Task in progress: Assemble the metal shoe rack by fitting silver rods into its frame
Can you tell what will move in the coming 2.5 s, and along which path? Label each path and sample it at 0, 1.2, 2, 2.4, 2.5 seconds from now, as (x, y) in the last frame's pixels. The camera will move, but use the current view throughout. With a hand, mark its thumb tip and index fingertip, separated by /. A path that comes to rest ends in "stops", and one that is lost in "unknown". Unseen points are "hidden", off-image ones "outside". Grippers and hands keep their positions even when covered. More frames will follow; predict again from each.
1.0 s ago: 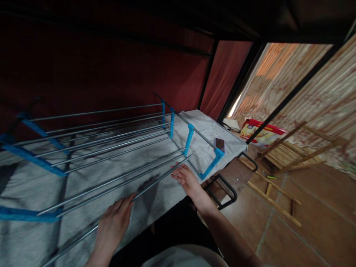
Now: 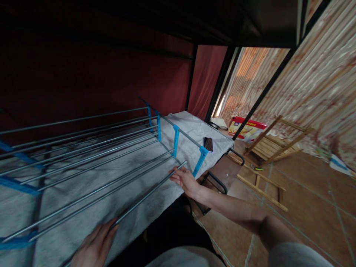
silver metal rod: (139, 202) (133, 205) (128, 212) stops
left hand: (112, 237)/(117, 225) (109, 233)/(109, 227) (100, 244)/(101, 238) (97, 246)/(99, 237) (95, 246)/(98, 239)

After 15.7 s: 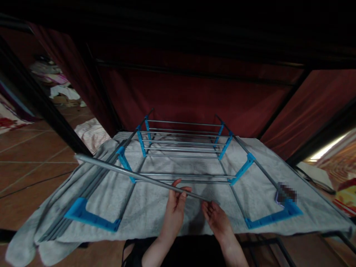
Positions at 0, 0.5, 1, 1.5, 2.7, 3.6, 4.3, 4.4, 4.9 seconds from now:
silver metal rod: (164, 185) (178, 156) (188, 181) (173, 196) (184, 204) (179, 204) (184, 207) stops
left hand: (184, 191)/(180, 182) (182, 181)/(179, 166) (179, 188)/(184, 179) (172, 201)/(183, 194) (165, 211)/(166, 207) (156, 209)/(157, 207) (153, 211)/(161, 205) (153, 210)/(160, 204) (145, 206)/(145, 204)
right hand: (210, 202)/(210, 204) (210, 204)/(209, 204) (216, 200)/(216, 199) (224, 199)/(226, 200) (233, 199)/(234, 200) (234, 201)/(236, 205) (236, 205)/(237, 206) stops

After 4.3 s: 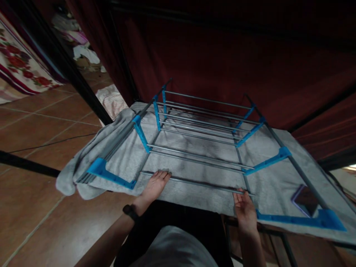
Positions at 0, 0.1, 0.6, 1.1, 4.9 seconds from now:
left hand: (163, 180)/(171, 176) (163, 179)/(170, 175) (157, 174)/(156, 172) (154, 170)/(150, 164) unknown

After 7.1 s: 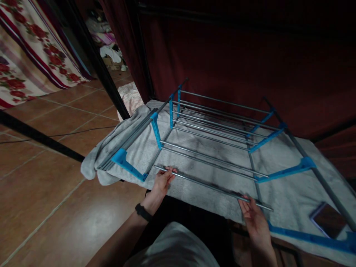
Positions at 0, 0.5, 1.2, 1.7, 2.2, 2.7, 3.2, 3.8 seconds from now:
silver metal rod: (201, 184) (200, 179) (205, 173) (194, 146) (232, 144) (235, 172) (201, 170) (194, 173)
left hand: (174, 168)/(170, 170) (182, 172)/(178, 170) (197, 165)/(193, 163) (212, 157)/(206, 146) (221, 158)/(227, 146) (215, 173)/(230, 167) (206, 179)/(216, 176) (199, 180)/(207, 179)

